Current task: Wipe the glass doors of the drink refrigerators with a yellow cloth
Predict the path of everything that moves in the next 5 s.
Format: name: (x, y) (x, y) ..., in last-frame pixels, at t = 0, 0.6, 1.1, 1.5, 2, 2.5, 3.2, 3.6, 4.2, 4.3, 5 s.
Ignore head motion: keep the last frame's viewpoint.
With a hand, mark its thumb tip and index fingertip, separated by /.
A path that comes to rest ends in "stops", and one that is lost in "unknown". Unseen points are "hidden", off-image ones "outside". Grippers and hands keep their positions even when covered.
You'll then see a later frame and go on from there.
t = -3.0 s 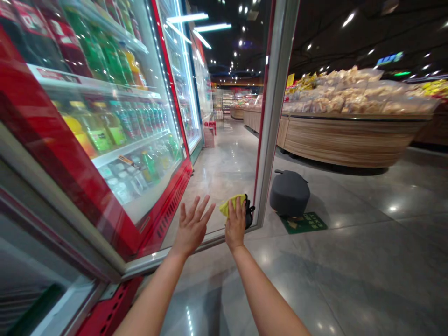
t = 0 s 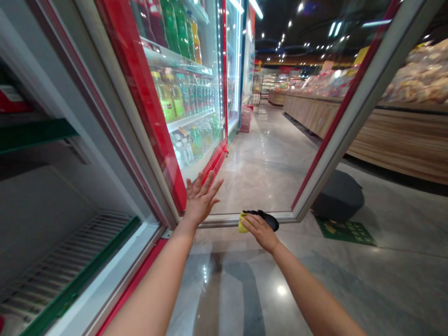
yellow and black cloth: (257, 220) (232, 224) (223, 224) (265, 213) (230, 205) (213, 188) (197, 222) (233, 223) (238, 201) (246, 215) (272, 185)
red-framed glass refrigerator door: (234, 103) (235, 110) (232, 110) (231, 108) (238, 101) (240, 114) (238, 119) (242, 109) (246, 102) (246, 103) (247, 99)
left hand: (217, 200)/(221, 180) (184, 210)/(196, 196) (182, 207)/(195, 196) (181, 206)/(196, 195) (179, 213)/(195, 197) (168, 244)/(177, 225) (157, 256)/(171, 235) (171, 252)/(186, 232) (178, 241)/(194, 219) (178, 241)/(195, 219) (195, 230)/(209, 213)
right hand: (252, 227)/(241, 222) (221, 230)/(213, 228) (214, 233)/(205, 231) (263, 219)/(249, 218) (221, 216)/(211, 210) (204, 195)/(190, 184) (187, 234)/(178, 232) (231, 232)/(214, 236) (235, 210)/(218, 210) (241, 221)/(226, 226) (264, 196)/(249, 193)

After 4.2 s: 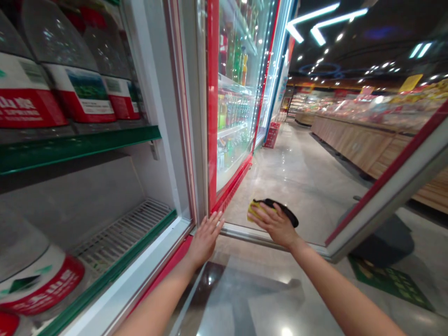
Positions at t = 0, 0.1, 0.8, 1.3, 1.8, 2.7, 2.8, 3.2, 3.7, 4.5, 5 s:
yellow and black cloth: (271, 212) (277, 227) (308, 203) (336, 201) (350, 191) (426, 169) (430, 164) (399, 177) (383, 185) (419, 206) outside
red-framed glass refrigerator door: (290, 121) (290, 122) (293, 118) (290, 108) (299, 93) (290, 96) (293, 95) (298, 97) (303, 101) outside hidden
left hand: (208, 238)/(225, 220) (208, 238)/(226, 220) (225, 231)/(241, 217) (261, 222)/(284, 216) (319, 190)/(343, 174) (307, 197)/(328, 177) (307, 197)/(328, 176) (308, 192)/(329, 171) (313, 191)/(327, 169) outside outside
right hand: (266, 220)/(250, 217) (271, 233)/(255, 234) (297, 212)/(284, 206) (326, 212)/(312, 202) (335, 202)/(334, 185) (410, 176)/(432, 151) (411, 172)/(442, 147) (395, 179)/(424, 158) (393, 176)/(421, 162) (410, 202)/(436, 178) outside

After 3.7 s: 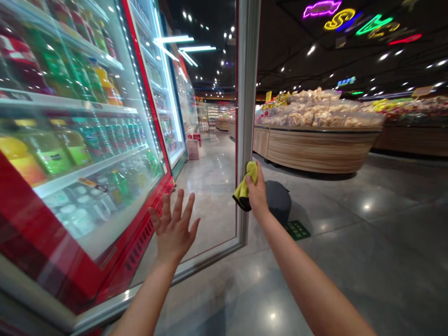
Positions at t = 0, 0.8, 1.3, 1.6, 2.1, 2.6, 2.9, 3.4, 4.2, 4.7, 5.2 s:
yellow and black cloth: (246, 187) (258, 199) (270, 144) outside hidden outside outside (272, 195) (267, 202) (365, 305) hidden
red-framed glass refrigerator door: (137, 135) (188, 48) outside hidden hidden hidden hidden outside outside hidden hidden
left hand: (199, 216)/(192, 195) (255, 169)/(265, 136) (258, 126)/(278, 83) (265, 20)/outside unknown
right hand: (248, 178)/(257, 162) (256, 197)/(261, 175) (268, 144)/(265, 123) outside unknown

